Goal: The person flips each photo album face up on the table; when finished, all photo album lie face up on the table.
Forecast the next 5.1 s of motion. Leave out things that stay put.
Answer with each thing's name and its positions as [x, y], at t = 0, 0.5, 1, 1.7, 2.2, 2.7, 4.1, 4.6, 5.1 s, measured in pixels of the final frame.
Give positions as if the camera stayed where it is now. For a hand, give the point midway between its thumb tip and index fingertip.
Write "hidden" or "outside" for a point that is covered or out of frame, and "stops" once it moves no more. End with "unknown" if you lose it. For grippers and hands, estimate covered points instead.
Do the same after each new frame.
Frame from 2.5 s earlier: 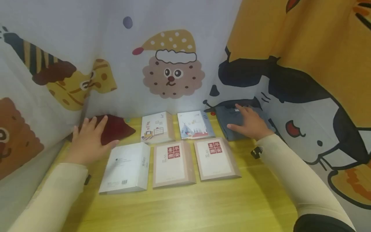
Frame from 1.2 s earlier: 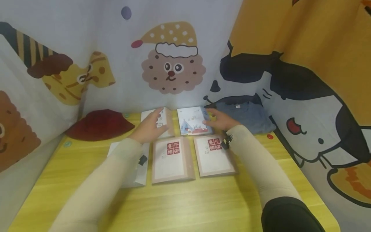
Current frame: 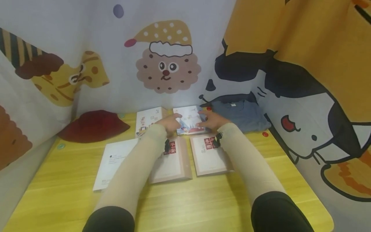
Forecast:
left hand: [182, 121] [183, 123] [183, 122] [179, 134] [186, 124] [183, 121] [181, 123] [184, 120] [187, 118]
right hand: [199, 118] [199, 119] [202, 117] [205, 115] [205, 115] [206, 115] [207, 116] [206, 115] [204, 116]

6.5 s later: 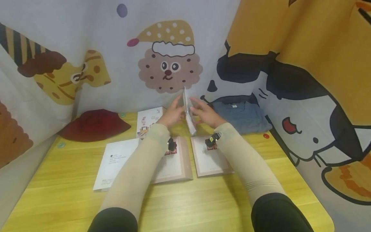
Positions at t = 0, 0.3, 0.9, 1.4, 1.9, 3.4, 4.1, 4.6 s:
white photo album with blue and red illustration: [189, 112] [193, 114] [197, 115] [195, 117] [195, 119] [191, 120] stops
left hand: [184, 100] [188, 103] [192, 117] [185, 121] [184, 122] [182, 123] [154, 110] [136, 117]
right hand: [191, 103] [192, 102] [199, 111] [203, 115] [205, 118] [201, 120] [181, 116] [166, 119]

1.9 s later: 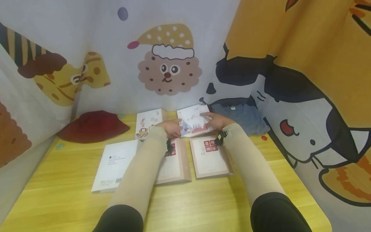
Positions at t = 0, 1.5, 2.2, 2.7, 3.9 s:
left hand: [183, 123] [181, 125] [153, 112] [135, 119] [139, 124]
right hand: [204, 120] [200, 121] [180, 118] [166, 121] [160, 128]

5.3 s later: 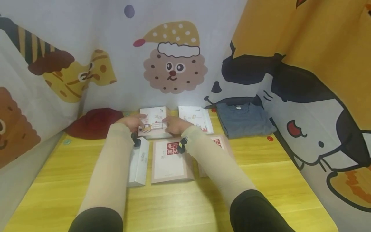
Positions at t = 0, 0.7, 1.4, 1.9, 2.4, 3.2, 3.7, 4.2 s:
white photo album with orange and red illustration: [154, 122] [153, 117] [154, 116] [160, 116] [162, 119] [159, 121] [156, 123] [156, 123]
left hand: [144, 120] [147, 112] [149, 108] [153, 105] [158, 117] [148, 123] [143, 122] [143, 121]
right hand: [164, 126] [161, 122] [154, 114] [160, 108] [162, 113] [164, 120] [165, 123] [165, 124]

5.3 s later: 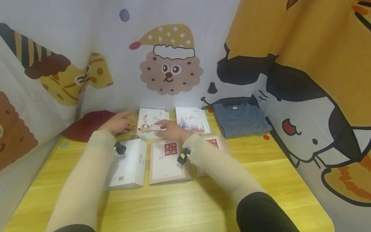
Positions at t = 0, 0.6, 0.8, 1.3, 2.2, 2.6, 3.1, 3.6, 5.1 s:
white photo album with black text: [125, 164] [125, 164] [125, 164] [125, 164] [122, 165] [120, 164] [121, 165] [122, 165] [122, 155]
left hand: [134, 117] [125, 127] [118, 133] [107, 142] [108, 153] [109, 154] [109, 154] [108, 153] [110, 143]
right hand: [155, 128] [143, 143] [140, 148] [136, 155] [134, 157] [134, 158] [134, 158] [133, 160] [129, 158]

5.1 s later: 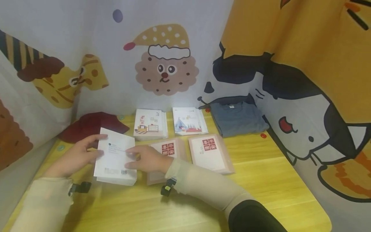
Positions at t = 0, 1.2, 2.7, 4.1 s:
white photo album with black text: [115, 157] [124, 160] [118, 161] [119, 161]
left hand: [106, 144] [117, 157] [107, 158] [152, 157]
right hand: [125, 159] [125, 150] [133, 165] [175, 148]

